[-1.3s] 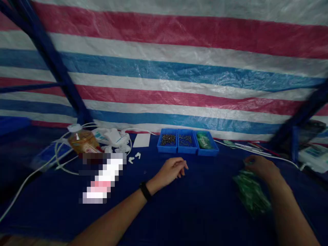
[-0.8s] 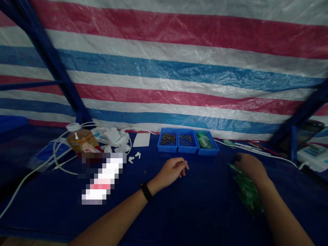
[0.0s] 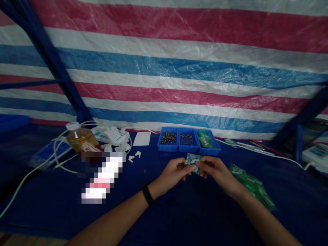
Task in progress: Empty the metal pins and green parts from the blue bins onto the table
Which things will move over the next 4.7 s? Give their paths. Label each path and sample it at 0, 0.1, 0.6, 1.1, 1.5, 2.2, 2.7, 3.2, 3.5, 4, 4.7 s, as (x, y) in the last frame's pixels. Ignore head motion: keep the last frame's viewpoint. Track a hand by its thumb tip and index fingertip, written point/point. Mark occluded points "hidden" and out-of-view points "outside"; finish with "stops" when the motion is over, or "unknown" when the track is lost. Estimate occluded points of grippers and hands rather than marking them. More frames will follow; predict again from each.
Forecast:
small bag of green parts: (194, 163) (201, 151) (206, 139) (206, 139) (206, 139) (206, 139) hidden hidden hidden hidden hidden
small bag of green parts: (238, 173) (238, 173) (238, 173) (238, 173) (233, 163) (193, 159) (205, 139) stops
small bag of green parts: hidden hidden hidden hidden hidden (249, 183) (249, 183) (249, 183) (243, 184) (190, 162) (188, 160)
bag of green parts: (264, 197) (264, 197) (264, 197) (264, 197) (264, 197) (264, 197) (264, 197) (264, 197) (255, 210) (214, 193) (214, 193)
left hand: (195, 166)/(191, 171) (193, 161)/(190, 170) (194, 164)/(191, 173) (193, 164)/(191, 172) (193, 162)/(191, 171) (185, 156)/(187, 161) (186, 160)/(188, 164) (187, 161)/(189, 166) (189, 163)/(191, 168) (187, 159)/(187, 154) (191, 158)/(187, 154)
right hand: (196, 161)/(199, 167) (205, 151)/(208, 159) (213, 139)/(210, 136) (215, 141)/(211, 137) (232, 166)/(222, 157) (199, 157)/(197, 149) (207, 133)/(203, 131) (227, 148)/(222, 144) (240, 188)/(236, 174) (194, 157)/(192, 149) (191, 154)/(191, 155)

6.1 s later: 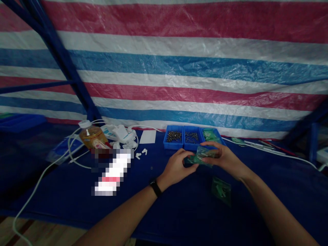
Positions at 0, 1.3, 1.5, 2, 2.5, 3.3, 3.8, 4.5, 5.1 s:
small bag of green parts: (207, 155) (211, 135) (211, 136) (211, 138) (216, 136) (211, 137) (211, 137) hidden hidden
small bag of green parts: (193, 160) (198, 161) (198, 161) (198, 161) (198, 161) (198, 161) (196, 159) (211, 138) (211, 137)
left hand: (197, 165)/(196, 159) (188, 160)/(190, 161) (191, 162)/(190, 159) (191, 162)/(194, 160) (189, 153)/(192, 151) (190, 160)/(195, 160) (190, 153)/(193, 156) (188, 149)/(192, 160) (190, 152)/(192, 163)
right hand: (201, 160)/(199, 145) (203, 146)/(204, 142) (208, 143)/(208, 138) (216, 140)/(215, 140) (216, 137)/(218, 128) (215, 142)/(213, 139) (195, 160)/(190, 157) (216, 137)/(218, 137) (206, 143)/(210, 143)

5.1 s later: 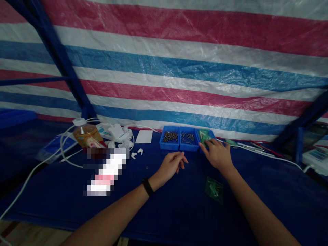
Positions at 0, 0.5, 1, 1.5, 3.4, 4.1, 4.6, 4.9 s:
bag of green parts: (214, 189) (214, 189) (192, 162) (208, 137) stops
left hand: (185, 152)/(187, 163) (184, 153)/(186, 164) (193, 161)/(188, 161) (184, 151)/(187, 157) (199, 172)/(206, 177) (171, 147)/(174, 142) (168, 149)/(170, 148) (164, 152)/(169, 153)
right hand: (202, 144)/(205, 144) (209, 177)/(206, 164) (190, 154)/(193, 154) (205, 136)/(210, 133) (220, 140)/(218, 141) (209, 151)/(208, 147) (211, 152)/(209, 152) (212, 154)/(208, 155)

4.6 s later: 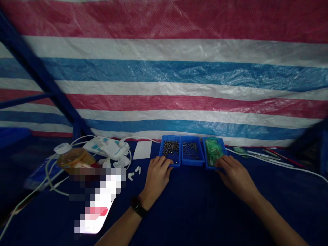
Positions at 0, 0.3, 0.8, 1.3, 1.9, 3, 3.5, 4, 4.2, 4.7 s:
blue bin for metal pins: (192, 151) (192, 151) (192, 151) (192, 151) (191, 157) (201, 173) (201, 176) (195, 174) (195, 174) (192, 176)
bunch of metal pins: (191, 150) (191, 150) (191, 150) (191, 150) (191, 162) (196, 186) (198, 188) (194, 179) (194, 177) hidden
left hand: (169, 166)/(172, 165) (165, 170)/(171, 171) (171, 166)/(173, 164) (168, 167)/(173, 160) (180, 174)/(175, 161) (193, 188)/(188, 175) (195, 197)/(189, 170) (188, 180)/(185, 172) (189, 180)/(187, 179) (186, 178)/(184, 170)
right hand: (219, 168)/(217, 169) (221, 172)/(216, 174) (220, 168)/(217, 168) (201, 167)/(195, 159) (201, 184)/(193, 181) (199, 191)/(194, 188) (199, 189)/(197, 190) (198, 180)/(196, 176) (198, 179)/(194, 176) (197, 178)/(197, 178)

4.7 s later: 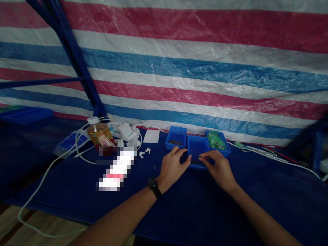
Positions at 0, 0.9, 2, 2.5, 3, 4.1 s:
left hand: (191, 155)/(189, 151) (199, 162)/(202, 161) (201, 161)/(201, 156) (201, 164)/(201, 159) (201, 161)/(201, 160) (208, 169)/(207, 169)
right hand: (200, 157)/(200, 158) (202, 162)/(198, 150) (201, 158)/(202, 158) (200, 159)/(200, 157) (205, 157)/(206, 157) (203, 165)/(205, 167)

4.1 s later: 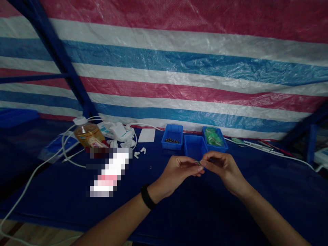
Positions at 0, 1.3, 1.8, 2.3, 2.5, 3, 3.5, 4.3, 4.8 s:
blue bin for metal pins: (195, 149) (195, 149) (195, 147) (193, 156) (185, 147) (193, 159) (186, 150) (197, 136) (193, 137)
bunch of metal pins: hidden (197, 159) (193, 158) (191, 166) (184, 155) hidden hidden hidden (198, 185)
left hand: (205, 168)/(205, 168) (190, 149)/(194, 144) (185, 147)/(181, 152) (186, 156)/(183, 153) (187, 156)/(181, 149) (192, 182)/(183, 161) (188, 172)/(175, 154) (193, 130)/(186, 134) (187, 146)/(185, 150)
right hand: (201, 163)/(202, 165) (209, 146)/(206, 144) (198, 166)/(200, 167) (203, 177)/(198, 176) (197, 178)/(207, 157) (181, 186)/(194, 161) (181, 183)/(188, 161) (185, 181)/(184, 169) (211, 151)/(210, 144)

